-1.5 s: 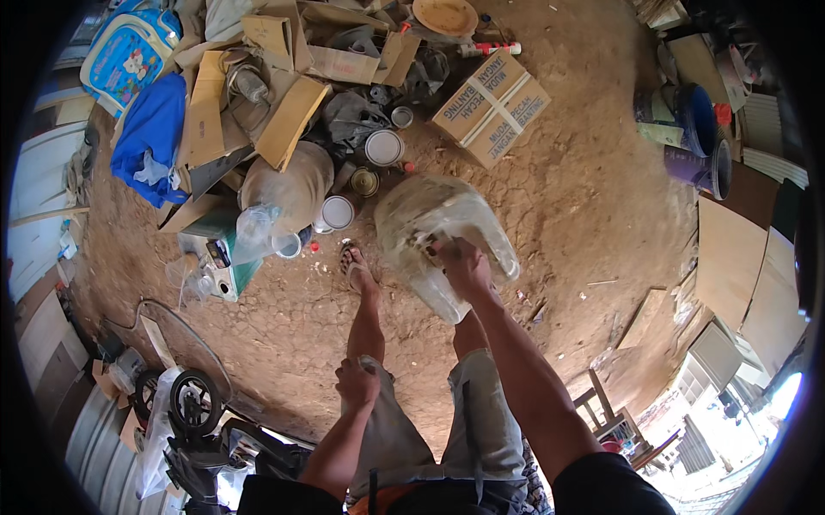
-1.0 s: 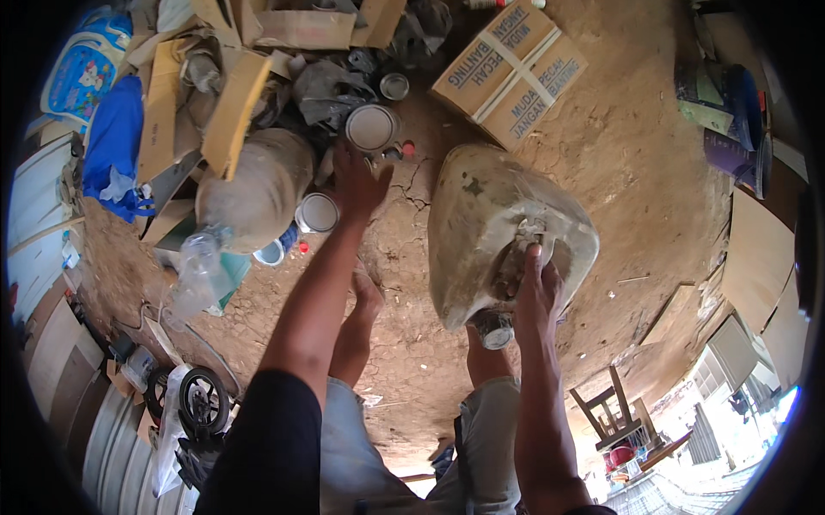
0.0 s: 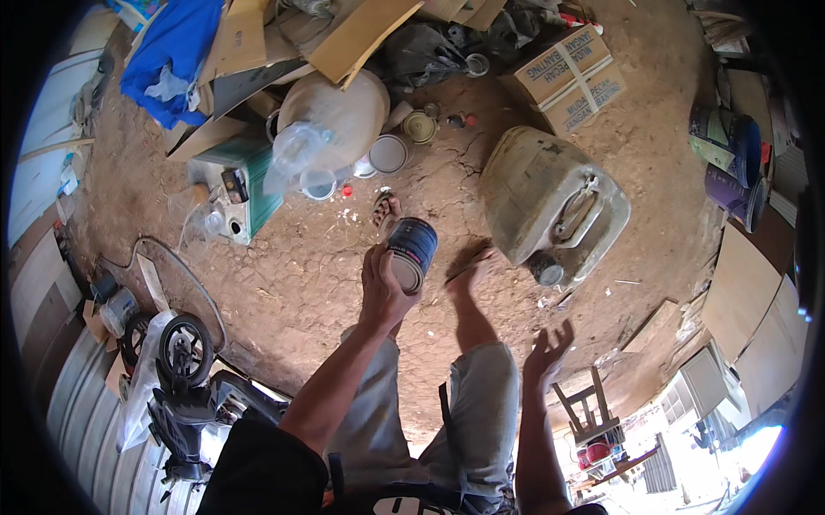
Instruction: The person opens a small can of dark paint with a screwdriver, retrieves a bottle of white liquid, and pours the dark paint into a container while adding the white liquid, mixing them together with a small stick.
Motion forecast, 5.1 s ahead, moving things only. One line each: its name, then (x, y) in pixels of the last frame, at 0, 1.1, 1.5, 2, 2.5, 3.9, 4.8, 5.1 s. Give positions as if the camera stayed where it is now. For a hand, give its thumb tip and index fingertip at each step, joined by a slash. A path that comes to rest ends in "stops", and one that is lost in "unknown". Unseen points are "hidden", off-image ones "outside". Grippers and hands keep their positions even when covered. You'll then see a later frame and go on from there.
small blue can of dark paint: (411, 248) (383, 238) (383, 238) (383, 238) (383, 238) (394, 239) stops
round paint can lid: (404, 273) (380, 246) (380, 246) (380, 246) (380, 246) (390, 246) stops
left hand: (415, 284)/(391, 248) (363, 342)/(349, 327) (345, 402)/(329, 386) (338, 400)/(320, 377) (371, 445)/(368, 429) (394, 261)/(383, 229) (396, 261)/(396, 233) (397, 262)/(397, 234)
right hand: (542, 331)/(564, 321) (416, 400)/(429, 378) (390, 411)/(407, 390) (422, 350)/(423, 345) (553, 183)/(586, 175) (420, 275)/(422, 271) (416, 261)/(420, 264) (414, 262)/(418, 262)

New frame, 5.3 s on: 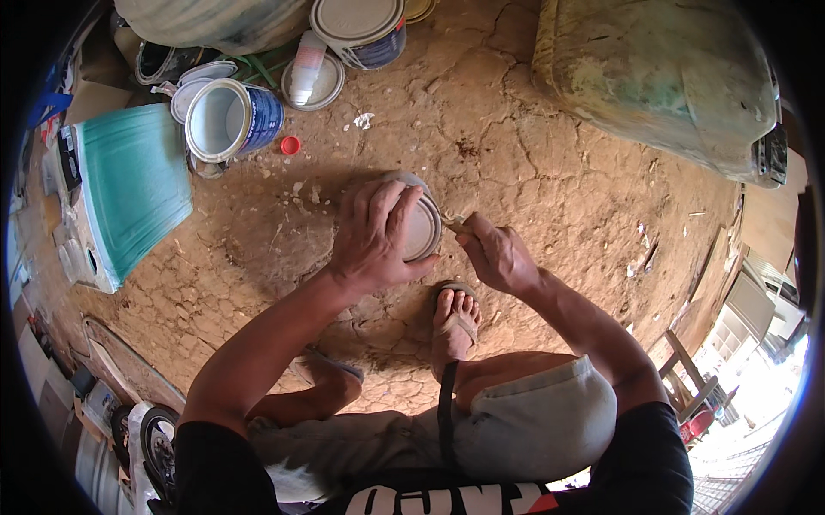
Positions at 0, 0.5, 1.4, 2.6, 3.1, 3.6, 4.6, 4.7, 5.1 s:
small blue can of dark paint: (409, 219) (410, 217) (368, 161) stops
round paint can lid: (414, 225) (415, 232) (287, 194) (291, 188) stops
small screwdriver: (456, 228) (450, 229) (430, 141) stops
left hand: (427, 256)/(417, 187) (432, 257)/(421, 201) (249, 184)/(286, 164) (280, 460)/(275, 449) (666, 399)/(596, 365) outside outside stops
right hand: (463, 241)/(467, 232) (449, 241)/(454, 231) (403, 268)/(413, 174) (511, 461)/(509, 426) (770, 304)/(762, 280) outside outside outside outside

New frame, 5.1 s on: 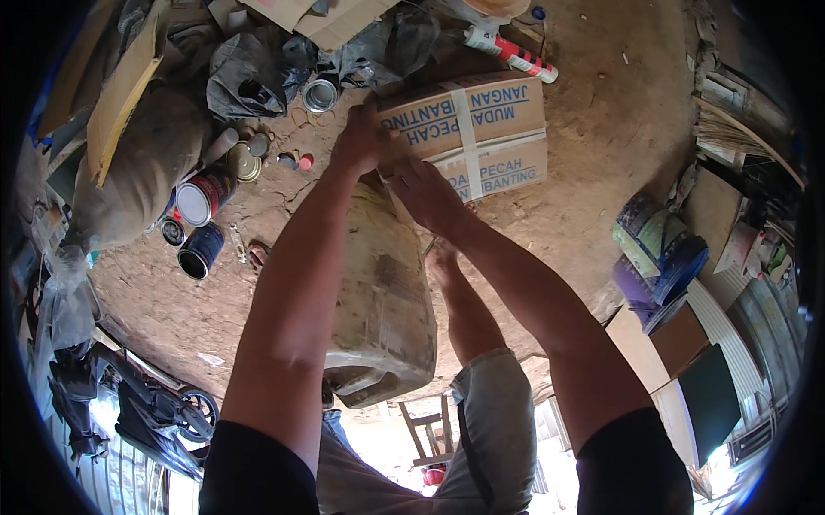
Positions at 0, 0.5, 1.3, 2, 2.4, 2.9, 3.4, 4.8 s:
taped cardboard box with blue print: (464, 136) (485, 148) (450, 151) (446, 141) (433, 131) (457, 139) (445, 142) (445, 142)
left hand: (392, 131)/(377, 100) (393, 134)/(375, 106) (411, 165)/(404, 91) (382, 110)/(382, 108) (349, 74)/(347, 64) (373, 112)/(360, 85) (269, 309)/(265, 294) outside
right hand: (402, 189)/(395, 175) (654, 178)/(654, 157) (479, 208)/(477, 202) (485, 181)/(486, 180) (494, 193)/(487, 190) (417, 108)/(411, 87) (430, 110)/(424, 86) outside

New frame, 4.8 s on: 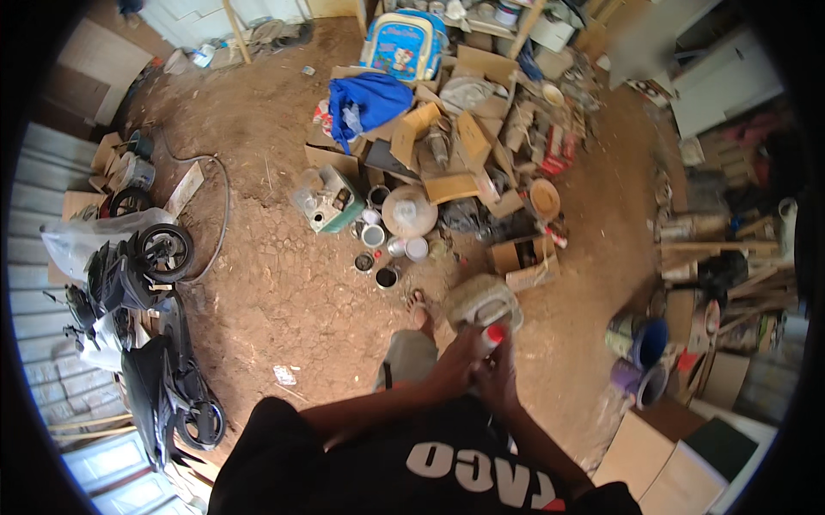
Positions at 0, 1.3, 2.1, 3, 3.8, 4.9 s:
white bottle with red cap: (489, 341) outside outside outside outside outside
left hand: (487, 361)/(486, 331) (368, 491)/(366, 491) outside outside outside outside
right hand: (478, 364)/(495, 332) outside outside outside outside outside

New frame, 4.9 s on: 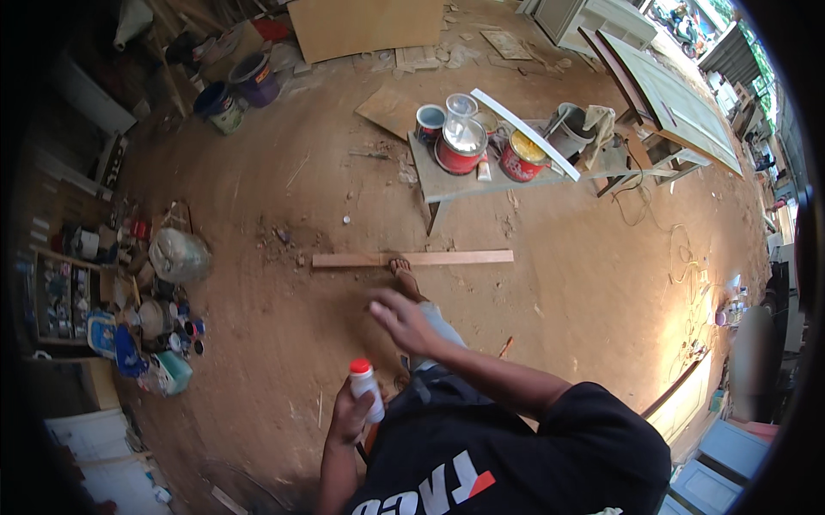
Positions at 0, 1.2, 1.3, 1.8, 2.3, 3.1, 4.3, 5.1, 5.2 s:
white bottle with red cap: (366, 390) (361, 159) (405, 98) (276, 98) (143, 311) (120, 323) (226, 21) stops
left hand: (371, 393)/(372, 370) (350, 211)/(334, 194) (345, 210)/(336, 200) (285, 242)/(289, 238) (240, 330)/(245, 321) (199, 340)/(205, 331) (212, 49)/(228, 48) (223, 17)/(231, 18) (222, 17)/(230, 19)
right hand: (376, 307)/(373, 291) (365, 162)/(369, 152) (398, 102)/(407, 103) (271, 92)/(289, 68) (135, 263)/(134, 204) (115, 303)/(112, 258) (226, 18)/(237, 10) outside outside

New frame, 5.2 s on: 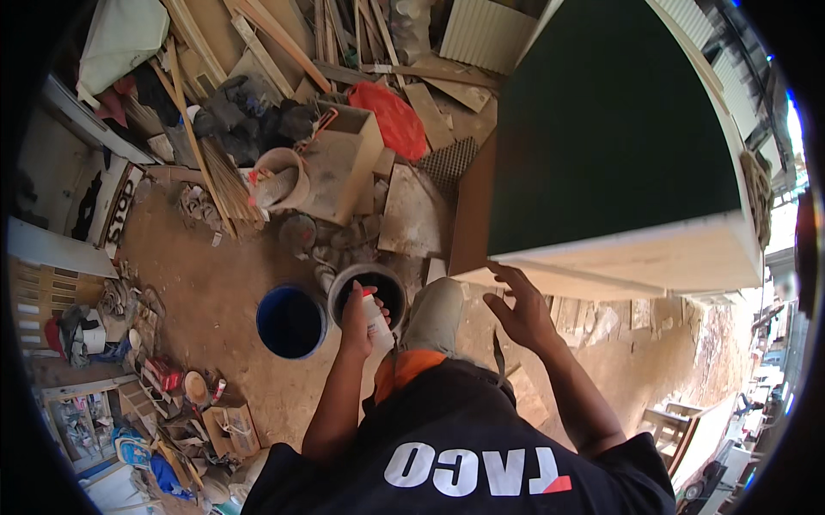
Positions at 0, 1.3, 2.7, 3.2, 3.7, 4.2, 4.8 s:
white bottle with red cap: (376, 322) hidden hidden hidden hidden (399, 9) (388, 71)
empty white paint can with colourful label: hidden outside outside outside outside outside (355, 40)
left hand: (354, 283)/(375, 291) (329, 160)/(318, 171) (379, 60)/(378, 67) (388, 65)/(384, 69) (383, 52)/(380, 60) (374, 6)/(381, 9) (360, 78)/(362, 75)
right hand: (491, 297)/(495, 264) (462, 77)/(462, 82) outside outside outside outside (371, 38)/(358, 40)

